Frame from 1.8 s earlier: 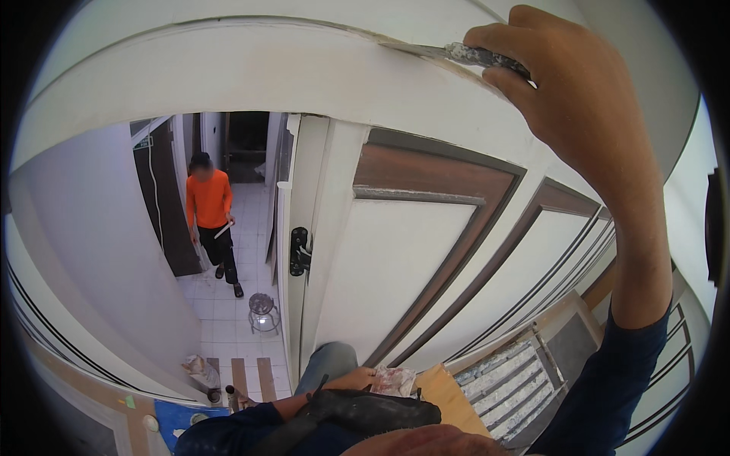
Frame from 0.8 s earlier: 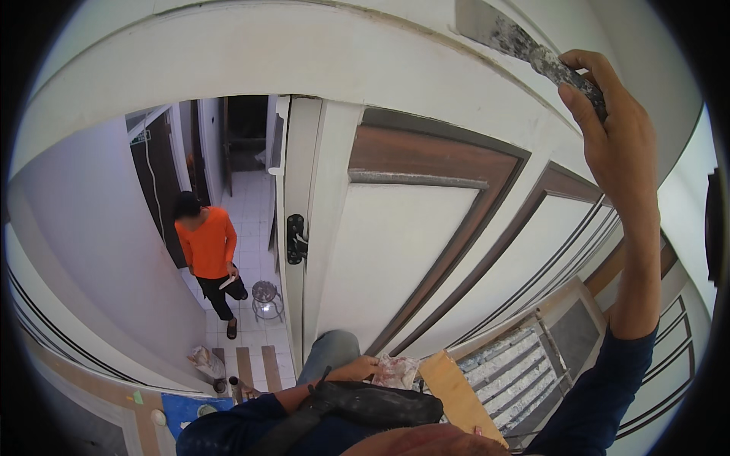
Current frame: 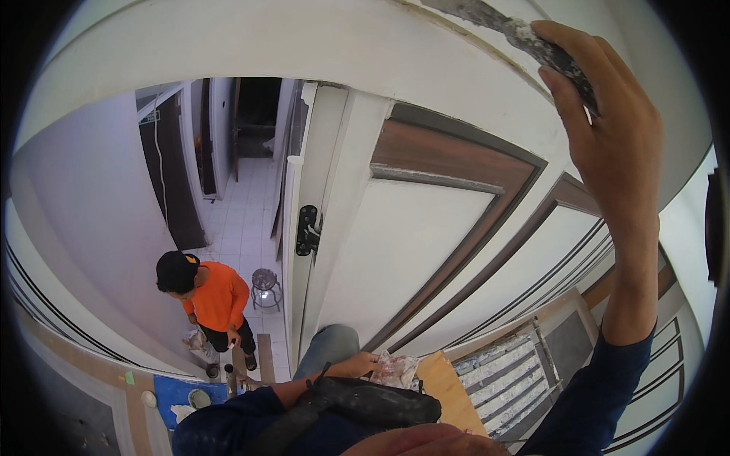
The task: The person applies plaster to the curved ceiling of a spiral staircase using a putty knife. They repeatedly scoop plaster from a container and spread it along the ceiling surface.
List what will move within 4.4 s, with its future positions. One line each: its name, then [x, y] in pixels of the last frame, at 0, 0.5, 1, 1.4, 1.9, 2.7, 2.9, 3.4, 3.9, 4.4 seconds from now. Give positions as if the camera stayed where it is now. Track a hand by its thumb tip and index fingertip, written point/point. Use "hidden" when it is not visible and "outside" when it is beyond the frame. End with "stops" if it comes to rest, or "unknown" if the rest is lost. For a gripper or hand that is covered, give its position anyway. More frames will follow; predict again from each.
plaster-stained putty knife: [519, 34] [504, 47] [502, 33] [514, 49] [521, 54] [539, 71] [541, 74] [558, 98] [554, 84] [572, 87]
right hand: [549, 72]/[533, 29] [543, 82]/[524, 44] [540, 74]/[520, 33] [549, 84]/[532, 44] [557, 94]/[539, 55] [568, 104]/[553, 68] [569, 105]/[554, 69] [581, 124]/[576, 97] [585, 111]/[576, 82] [598, 119]/[593, 89]

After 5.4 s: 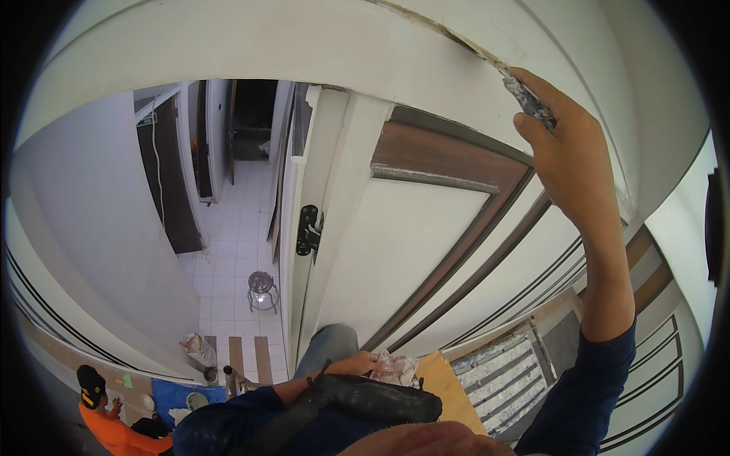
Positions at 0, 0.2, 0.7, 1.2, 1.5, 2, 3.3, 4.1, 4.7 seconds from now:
plaster-stained putty knife: [505, 75] [529, 96] [494, 69] [533, 87] [537, 95] [558, 74] [550, 107] [489, 38] [553, 102]
right hand: [530, 119]/[524, 78] [541, 142]/[540, 96] [527, 111]/[519, 73] [560, 120]/[550, 88] [563, 121]/[555, 88] [586, 104]/[571, 70] [570, 135]/[566, 108] [538, 73]/[525, 52] [576, 134]/[570, 115]

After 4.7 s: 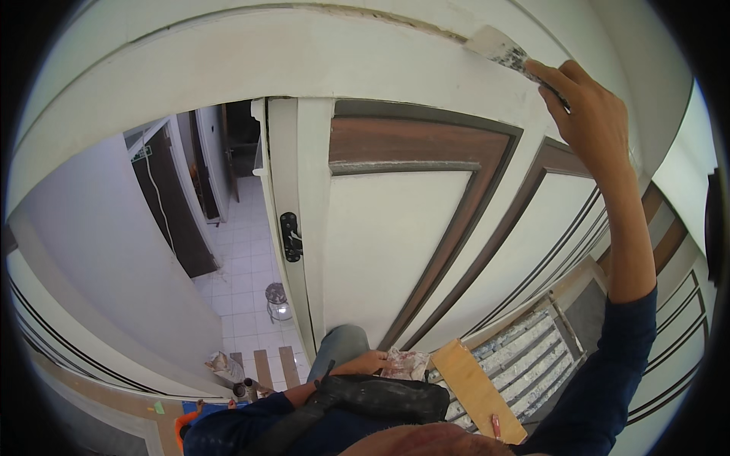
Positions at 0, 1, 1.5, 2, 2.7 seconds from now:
plaster-stained putty knife: [516, 59] [520, 71] [500, 228] [455, 341] outside
crumpled red and white plastic wrapper: [407, 365] [406, 366] [401, 344] [413, 321] [446, 398]
left hand: [396, 366]/[396, 366] [397, 366]/[398, 366] [387, 344]/[395, 343] [393, 315]/[401, 314] [434, 397]/[434, 399]
right hand: [548, 89]/[536, 69] [553, 98]/[544, 77] [516, 253]/[504, 231] [456, 356]/[461, 345] outside

